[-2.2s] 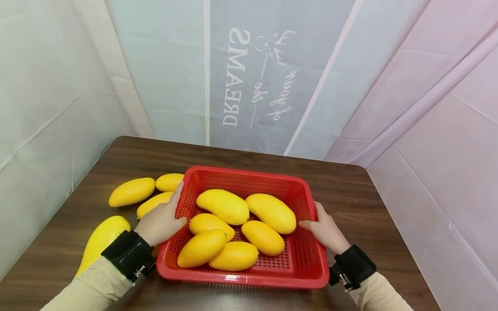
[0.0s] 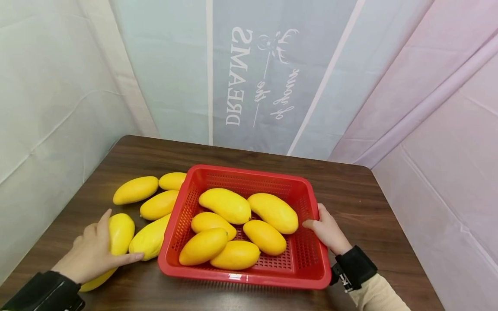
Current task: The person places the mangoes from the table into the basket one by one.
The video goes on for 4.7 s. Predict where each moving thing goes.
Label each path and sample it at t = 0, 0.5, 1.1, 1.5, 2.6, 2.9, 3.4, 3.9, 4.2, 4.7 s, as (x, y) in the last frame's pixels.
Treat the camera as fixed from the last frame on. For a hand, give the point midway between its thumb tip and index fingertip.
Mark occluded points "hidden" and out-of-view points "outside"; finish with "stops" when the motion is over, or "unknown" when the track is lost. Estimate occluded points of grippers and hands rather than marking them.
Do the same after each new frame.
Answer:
large smooth yellow mango: (109, 249) (114, 246) (113, 241) (111, 230) (163, 192) (169, 190) (186, 185) (205, 182) (213, 183) (222, 188)
left hand: (122, 232) (122, 237) (113, 237) (106, 226) (160, 188) (167, 186) (188, 182) (209, 182) (219, 186) (228, 191)

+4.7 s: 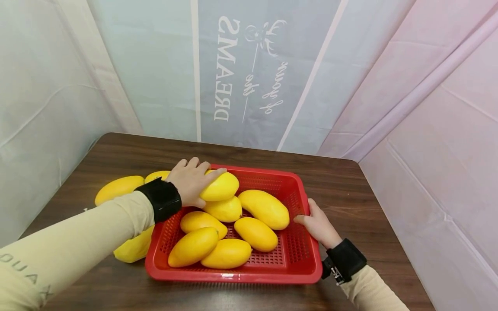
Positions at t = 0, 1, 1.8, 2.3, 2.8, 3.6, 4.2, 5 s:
left hand: (218, 188) (218, 188) (188, 174) (170, 178) (162, 196) (158, 231) (163, 238) (165, 237)

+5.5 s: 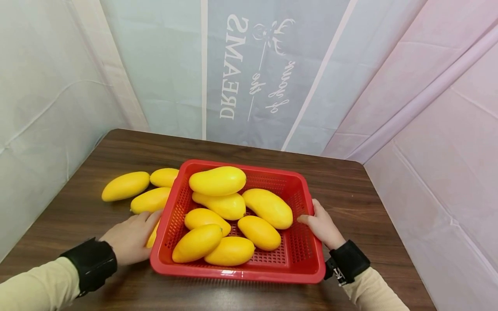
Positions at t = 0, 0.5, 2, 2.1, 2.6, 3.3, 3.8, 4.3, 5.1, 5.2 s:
large wrinkled yellow mango: (146, 234) (148, 230) (152, 193) (154, 190) (180, 198) (234, 221) (259, 232) (272, 248) (279, 251) (279, 251)
left hand: (169, 234) (165, 229) (150, 197) (153, 196) (181, 202) (237, 224) (265, 237) (277, 252) (285, 253) (284, 252)

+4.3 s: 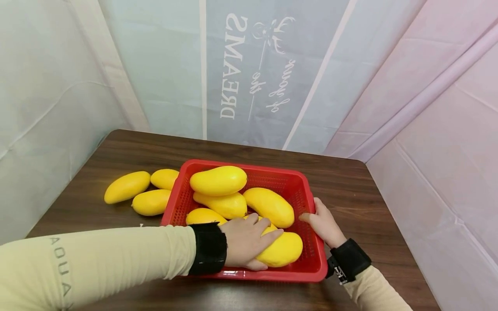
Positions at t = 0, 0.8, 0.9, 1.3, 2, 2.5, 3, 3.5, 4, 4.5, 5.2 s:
left hand: (278, 252) (286, 252) (285, 252) (285, 254) (269, 247) (251, 236) (233, 223) (203, 210) (172, 193) (166, 197) (167, 200)

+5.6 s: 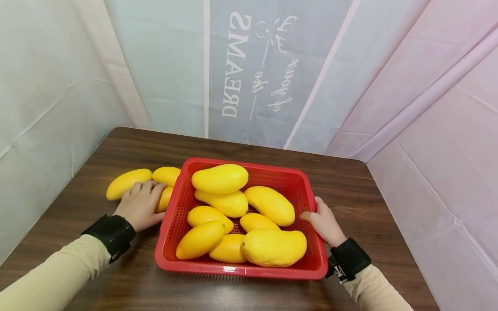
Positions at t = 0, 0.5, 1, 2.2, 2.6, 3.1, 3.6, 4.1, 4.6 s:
medium golden mango: (157, 200) (159, 203) (159, 205) (154, 188) (159, 177) (175, 175) (195, 188) (205, 194) (207, 200)
left hand: (169, 200) (171, 204) (170, 205) (160, 184) (164, 176) (180, 177) (201, 192) (212, 198) (213, 203)

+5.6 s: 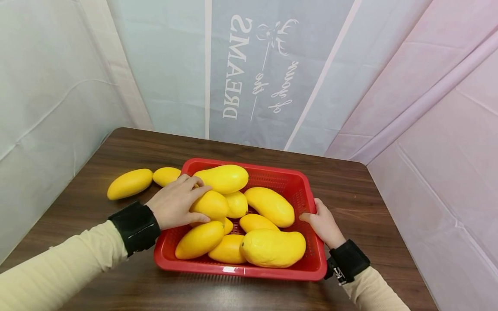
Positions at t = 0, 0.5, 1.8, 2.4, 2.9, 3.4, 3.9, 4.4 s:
left hand: (211, 206) (210, 206) (181, 184) (156, 176) (144, 179) stops

